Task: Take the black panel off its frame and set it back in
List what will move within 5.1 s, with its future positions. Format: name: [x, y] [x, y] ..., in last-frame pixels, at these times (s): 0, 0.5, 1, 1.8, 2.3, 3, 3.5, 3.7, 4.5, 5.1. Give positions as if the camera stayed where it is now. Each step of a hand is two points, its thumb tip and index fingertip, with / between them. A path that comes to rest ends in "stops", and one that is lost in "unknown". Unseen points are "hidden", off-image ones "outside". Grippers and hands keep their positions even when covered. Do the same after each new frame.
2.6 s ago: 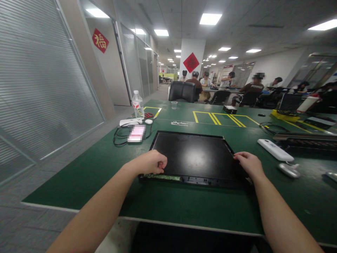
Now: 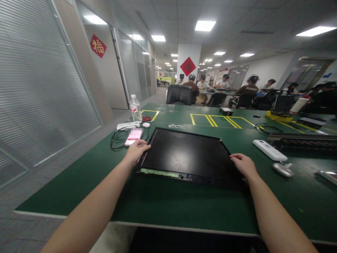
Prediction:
flat black panel: [189, 153] [189, 151] [189, 151] [188, 151] [188, 151] [188, 151] [188, 150] [188, 149] [189, 144] [193, 141]
left hand: [153, 146]/[145, 144] [152, 143]/[145, 144] [151, 142]/[145, 142] [156, 143]/[154, 142] [157, 143]/[154, 143] [155, 141]/[154, 140] [151, 145]/[155, 138] [151, 141]/[155, 136] [151, 145]/[155, 131] [145, 141]/[152, 132]
right hand: [232, 158]/[230, 158] [232, 158]/[229, 158] [231, 159]/[228, 158] [230, 159]/[227, 159] [230, 159]/[228, 156] [228, 158]/[226, 156] [228, 158]/[226, 156] [228, 158]/[226, 156] [228, 154]/[227, 155] [245, 151]/[238, 148]

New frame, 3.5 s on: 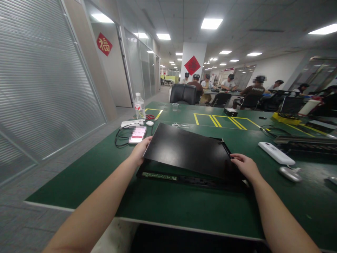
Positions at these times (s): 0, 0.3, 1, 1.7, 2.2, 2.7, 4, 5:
flat black panel: [192, 150] [192, 148] [193, 144] [198, 140] [221, 143] hidden [255, 146] [254, 145]
left hand: [155, 143]/[159, 136] [155, 139]/[159, 135] [155, 143]/[160, 130] [150, 139]/[156, 130] [158, 145]/[158, 144] [156, 151]/[154, 147] [148, 155]/[156, 149] [148, 155]/[156, 150]
right hand: [232, 160]/[230, 157] [232, 160]/[230, 157] [232, 155]/[232, 156] [251, 153]/[244, 150] [263, 155]/[259, 145] unknown

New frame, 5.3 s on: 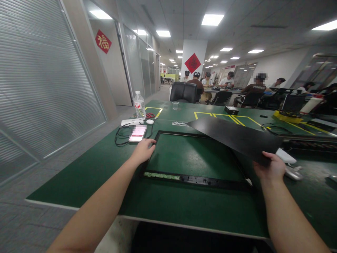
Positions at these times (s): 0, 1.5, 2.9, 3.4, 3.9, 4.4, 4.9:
flat black panel: [240, 138] [189, 144] [190, 146] [191, 149] [192, 151] stops
left hand: [155, 146]/[157, 143] [147, 136]/[147, 130] [150, 138]/[150, 132] [153, 141]/[153, 136] [155, 142]/[155, 137] [157, 143]/[155, 137] [157, 144]/[156, 138]
right hand: [261, 154]/[265, 148] [238, 156]/[240, 146] [239, 157]/[238, 153] [239, 157]/[240, 154] [241, 156]/[241, 154] [240, 156]/[239, 155] [237, 157]/[236, 156]

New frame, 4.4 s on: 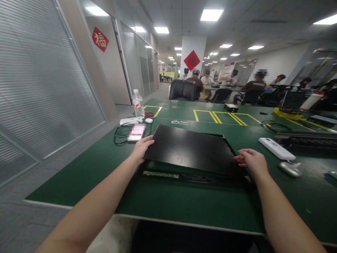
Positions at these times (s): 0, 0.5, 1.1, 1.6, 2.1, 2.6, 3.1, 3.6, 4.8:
left hand: [156, 141]/[154, 136] [156, 143]/[155, 137] [155, 144]/[155, 137] [157, 143]/[155, 137] [156, 144]/[155, 138] [156, 144]/[155, 138] [155, 144]/[154, 138] [156, 142]/[155, 138] [156, 147]/[156, 145]

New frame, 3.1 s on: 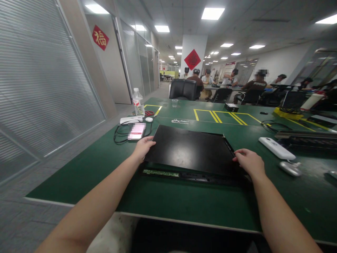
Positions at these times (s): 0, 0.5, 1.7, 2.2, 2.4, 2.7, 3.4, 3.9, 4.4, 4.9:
left hand: [155, 143]/[154, 137] [156, 142]/[156, 137] [156, 146]/[156, 144] [156, 148]/[157, 147] [156, 147]/[157, 148] [158, 150]/[158, 145] [151, 149]/[152, 147] unknown

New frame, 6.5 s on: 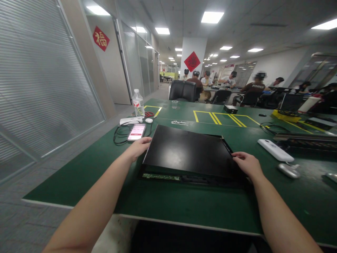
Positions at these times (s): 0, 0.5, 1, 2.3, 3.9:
flat black panel: [191, 150] [191, 146] [192, 142] [240, 137] [253, 143]
left hand: [158, 144]/[155, 141] [158, 141]/[156, 135] [157, 139]/[155, 130] [151, 148]/[152, 143] [148, 153]/[154, 146]
right hand: [234, 158]/[232, 156] [233, 158]/[231, 154] [233, 152]/[232, 154] [263, 150]/[268, 148] [255, 153]/[267, 155]

